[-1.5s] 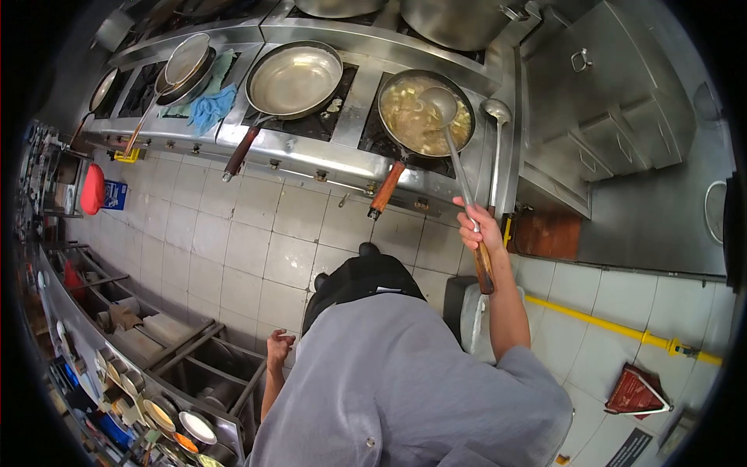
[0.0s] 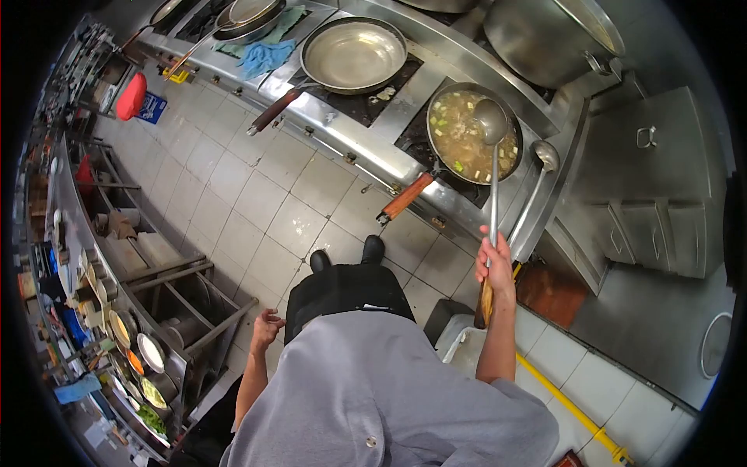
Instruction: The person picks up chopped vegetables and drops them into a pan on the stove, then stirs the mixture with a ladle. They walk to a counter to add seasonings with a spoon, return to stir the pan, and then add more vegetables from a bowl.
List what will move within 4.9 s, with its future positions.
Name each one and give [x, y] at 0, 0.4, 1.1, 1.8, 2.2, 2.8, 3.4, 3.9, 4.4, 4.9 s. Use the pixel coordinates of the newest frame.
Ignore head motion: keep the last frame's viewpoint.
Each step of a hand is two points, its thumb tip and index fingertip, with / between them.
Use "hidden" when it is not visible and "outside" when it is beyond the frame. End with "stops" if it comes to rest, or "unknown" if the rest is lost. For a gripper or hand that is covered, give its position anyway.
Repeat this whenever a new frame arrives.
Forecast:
steel ladle with wooden handle: [494, 201] [487, 187] hidden hidden hidden hidden hidden hidden [482, 199] [482, 199]
steel mixing bowl: hidden hidden [121, 371] [121, 371] [121, 371] [121, 371] [114, 375] [140, 398] [237, 392] [299, 305]
bunch of pale sliced vegetables: hidden hidden [123, 368] [123, 368] [123, 368] [123, 368] [117, 373] [143, 390] [231, 383] [299, 285]
left hand: [284, 322]/[276, 312] [283, 343]/[275, 336] [279, 386]/[283, 382] [273, 423]/[276, 418] [255, 432]/[258, 430] [193, 446]/[192, 444] [129, 416]/[124, 410] [144, 409]/[137, 396] [216, 389]/[223, 380] [267, 293]/[282, 276]
right hand: [486, 238]/[482, 228] [475, 221]/[489, 207] [160, 329]/[139, 314] [97, 400]/[85, 385] [88, 398]/[82, 392] [128, 379]/[118, 370] [119, 380]/[116, 373] [144, 422]/[128, 417] [229, 405]/[219, 392] [274, 313]/[288, 290]

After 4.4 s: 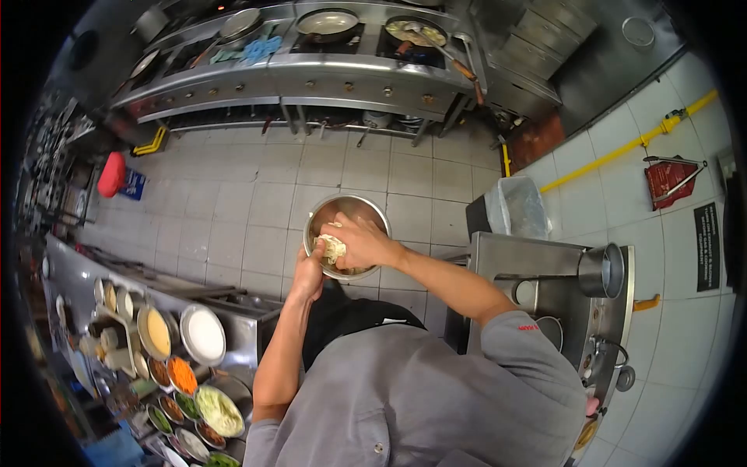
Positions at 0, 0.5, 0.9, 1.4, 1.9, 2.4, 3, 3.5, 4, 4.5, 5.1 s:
steel mixing bowl: [347, 237] [380, 80] [392, 28] [381, 10] [383, 4] outside outside [338, 51] [291, 167] [226, 248] [233, 364]
bunch of pale sliced vegetables: [334, 244] [371, 85] [395, 21] [410, 19] [407, 30] [407, 30] [407, 30] [407, 30] [407, 30] hidden hidden
left hand: [320, 239]/[324, 233] [358, 72]/[360, 74] [375, 18]/[377, 25] [373, 3]/[367, 7] outside outside outside [330, 48]/[316, 52] [283, 177]/[274, 187] [230, 264]/[229, 274] [248, 373]/[253, 373]
right hand: [342, 261]/[326, 234] [367, 84]/[371, 67] [390, 15]/[393, 9] [410, 13]/[412, 10] [440, 44]/[442, 40] [456, 43]/[458, 37] [451, 43]/[451, 42] [444, 32]/[438, 26] [439, 35]/[435, 39] [424, 50]/[428, 46] [209, 138]/[200, 135]

